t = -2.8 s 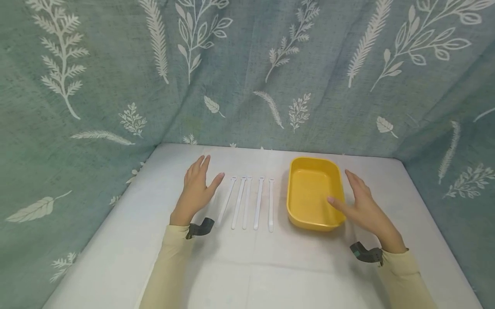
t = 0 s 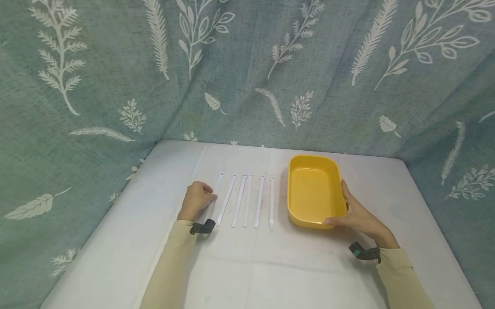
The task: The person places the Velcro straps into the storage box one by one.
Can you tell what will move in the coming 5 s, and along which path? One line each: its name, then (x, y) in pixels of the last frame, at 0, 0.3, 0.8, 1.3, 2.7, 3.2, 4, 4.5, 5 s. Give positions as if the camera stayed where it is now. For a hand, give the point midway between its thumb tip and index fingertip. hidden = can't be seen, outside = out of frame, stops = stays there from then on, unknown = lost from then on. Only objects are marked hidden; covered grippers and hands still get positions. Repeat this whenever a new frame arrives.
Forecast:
white Velcro strap: (216, 197) (215, 196) (215, 197) (214, 198) (221, 191) (230, 187) (247, 183) (261, 183) (274, 181)
left hand: (205, 194) (205, 194) (205, 195) (202, 195) (210, 184) (220, 181) (238, 176) (251, 177) (263, 174)

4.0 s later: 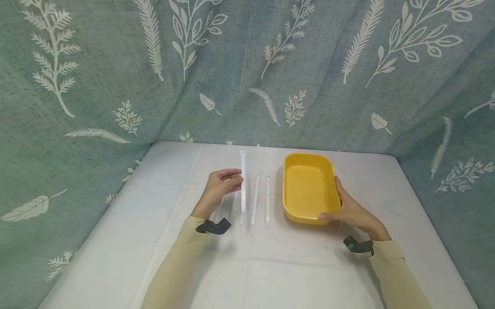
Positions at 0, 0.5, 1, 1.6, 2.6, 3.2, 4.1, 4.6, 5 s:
white Velcro strap: (243, 181) (256, 181) (269, 178) (282, 177) (305, 178) (310, 180) (316, 185) (319, 188) (321, 189)
left hand: (233, 175) (246, 175) (258, 172) (271, 171) (293, 172) (300, 174) (305, 180) (308, 185) (310, 187)

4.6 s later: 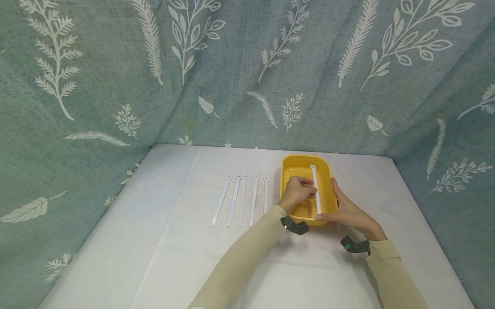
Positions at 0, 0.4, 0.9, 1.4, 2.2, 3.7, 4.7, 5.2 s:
left hand: (306, 186) (308, 188) (306, 192) (307, 196) (306, 195) (306, 196) (289, 176) (249, 162)

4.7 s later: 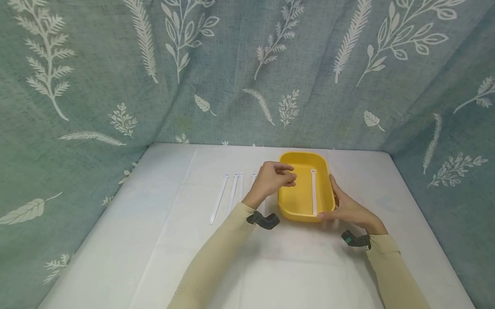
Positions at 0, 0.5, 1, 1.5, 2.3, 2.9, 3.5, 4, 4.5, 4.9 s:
left hand: (285, 173) (245, 160) (223, 161) (218, 165) (220, 176) (221, 182) (223, 186) stops

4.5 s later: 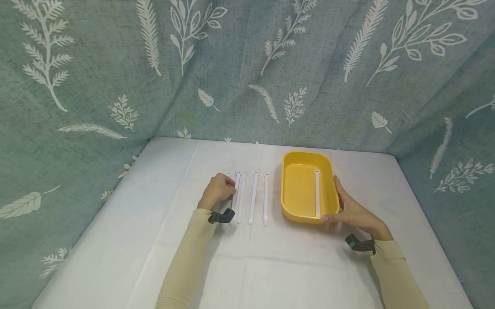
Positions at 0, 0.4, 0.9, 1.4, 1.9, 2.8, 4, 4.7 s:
white Velcro strap: (234, 196) (235, 195) (235, 194) (237, 190) (238, 187) (247, 182) (259, 176) (275, 173)
left hand: (226, 188) (225, 186) (225, 183) (226, 179) (227, 177) (235, 172) (248, 165) (264, 162)

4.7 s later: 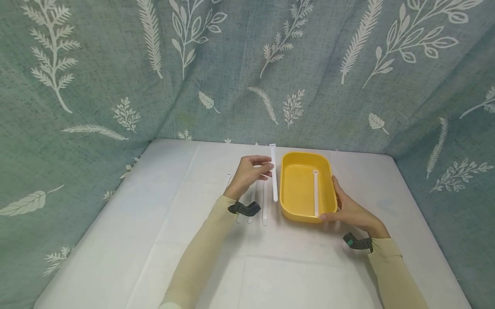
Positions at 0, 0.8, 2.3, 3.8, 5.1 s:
white Velcro strap: (274, 173) (290, 173) (311, 185) (312, 193) (309, 193)
left hand: (263, 163) (279, 164) (299, 176) (300, 185) (297, 191)

